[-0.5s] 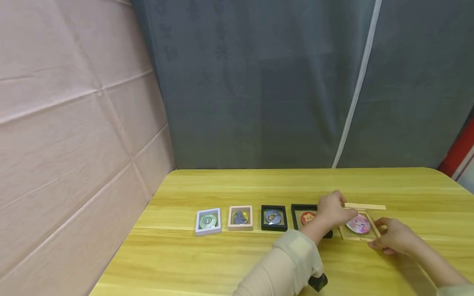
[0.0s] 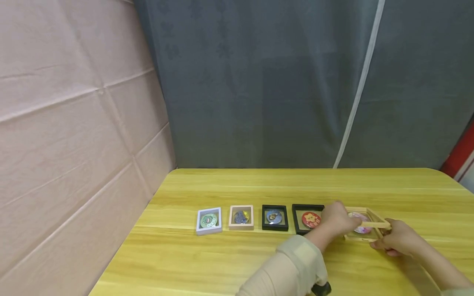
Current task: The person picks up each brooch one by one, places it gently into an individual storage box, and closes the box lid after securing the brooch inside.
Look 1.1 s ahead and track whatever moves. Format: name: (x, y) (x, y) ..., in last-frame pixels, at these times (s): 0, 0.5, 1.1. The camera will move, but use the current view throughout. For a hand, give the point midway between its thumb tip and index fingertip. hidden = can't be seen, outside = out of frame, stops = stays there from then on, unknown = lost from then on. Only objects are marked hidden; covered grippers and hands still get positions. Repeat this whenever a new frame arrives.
left hand: (357, 222) (355, 232) (359, 236)

